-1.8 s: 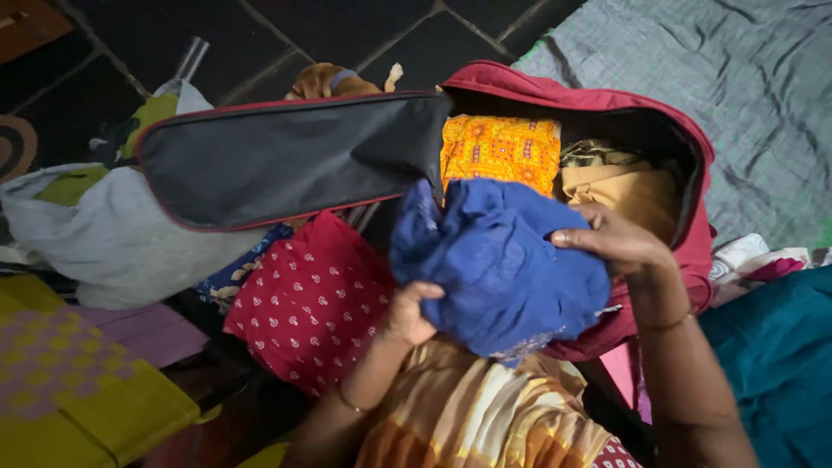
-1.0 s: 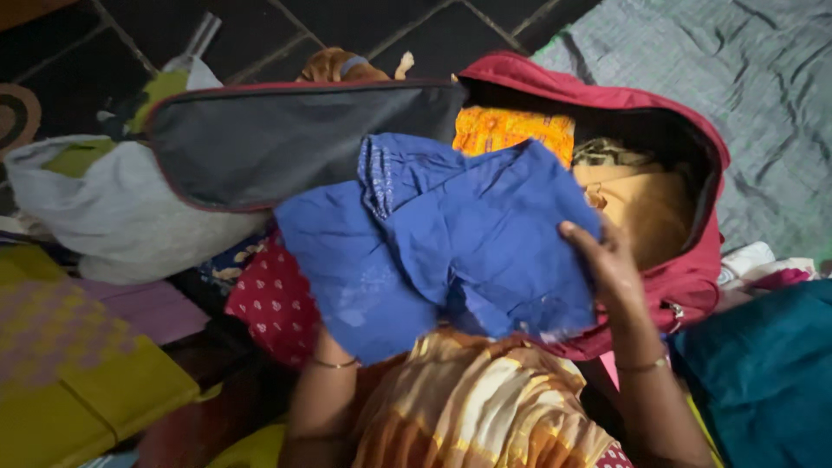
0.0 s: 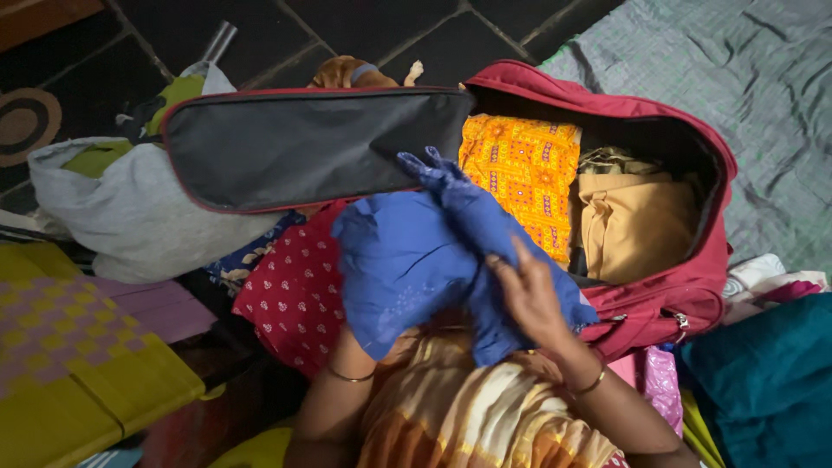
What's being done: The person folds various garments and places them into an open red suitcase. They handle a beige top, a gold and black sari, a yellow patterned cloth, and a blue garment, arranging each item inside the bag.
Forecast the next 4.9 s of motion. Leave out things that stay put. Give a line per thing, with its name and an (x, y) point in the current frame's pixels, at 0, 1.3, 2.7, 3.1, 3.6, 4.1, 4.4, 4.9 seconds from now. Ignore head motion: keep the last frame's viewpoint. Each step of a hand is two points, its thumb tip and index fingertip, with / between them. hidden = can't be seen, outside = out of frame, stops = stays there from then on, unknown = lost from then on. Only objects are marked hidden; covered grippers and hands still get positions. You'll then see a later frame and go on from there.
blue garment: (449, 257) (653, 123) (508, 237) (509, 236) (498, 249) (498, 251) (504, 247) (518, 199)
left hand: (441, 249)/(445, 221) (534, 67)/(553, 14) (470, 230)/(466, 211) (503, 280)/(504, 256) (396, 234)/(391, 219) (365, 210)/(387, 179) (355, 199)/(367, 191) (330, 174)/(339, 161)
right hand: (491, 262)/(499, 231) (744, 162)/(760, 134) (535, 290)/(524, 218) (516, 303)/(519, 274) (515, 321)/(515, 284) (536, 332)/(524, 247) (615, 268)/(606, 265) (733, 198)/(735, 189)

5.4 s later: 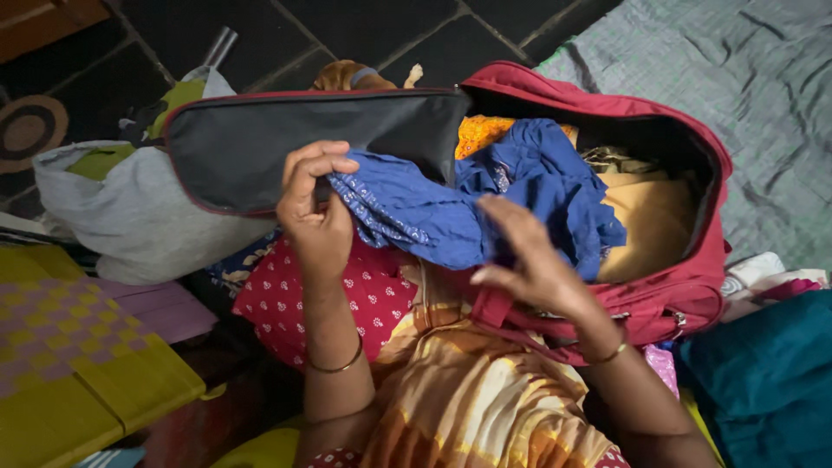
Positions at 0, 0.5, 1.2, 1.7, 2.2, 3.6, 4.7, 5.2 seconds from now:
blue garment: (494, 202) (507, 204) (578, 177) (657, 130) (629, 146) (525, 220) (526, 219) (510, 203)
left hand: (343, 181)/(351, 166) (386, 194)/(405, 176) (515, 185)/(504, 121) (497, 184)/(497, 140) (459, 238)/(482, 200) (442, 238)/(440, 216) (493, 267)/(499, 219) (534, 246)/(550, 229)
right hand: (477, 277)/(486, 202) (498, 265)/(470, 210) (646, 157)/(593, 134) outside outside/(800, 39) (605, 200)/(605, 185) (554, 270)/(553, 247) (565, 258)/(573, 225)

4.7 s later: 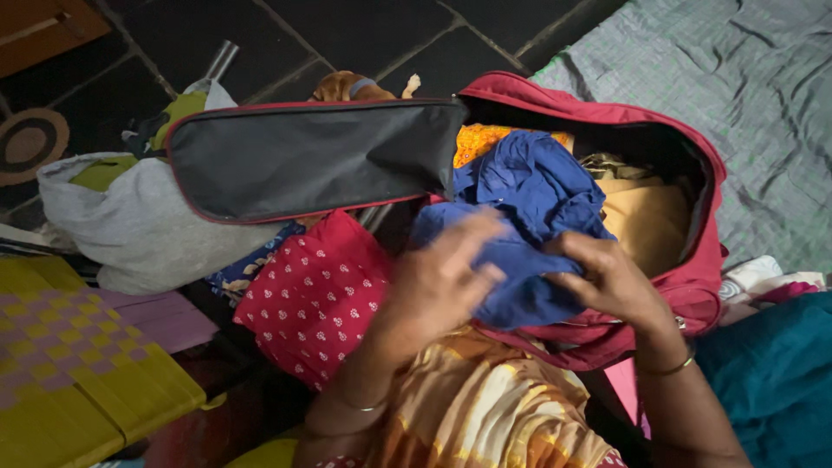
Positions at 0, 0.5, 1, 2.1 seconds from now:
blue garment: (523, 227) (507, 212) (493, 211) (430, 253)
left hand: (491, 275)/(496, 228) (531, 254)/(546, 238) (518, 278)/(542, 247) (462, 318)/(402, 278)
right hand: (552, 278)/(550, 255) (562, 266)/(569, 233) (547, 264)/(558, 216) (565, 249)/(553, 219)

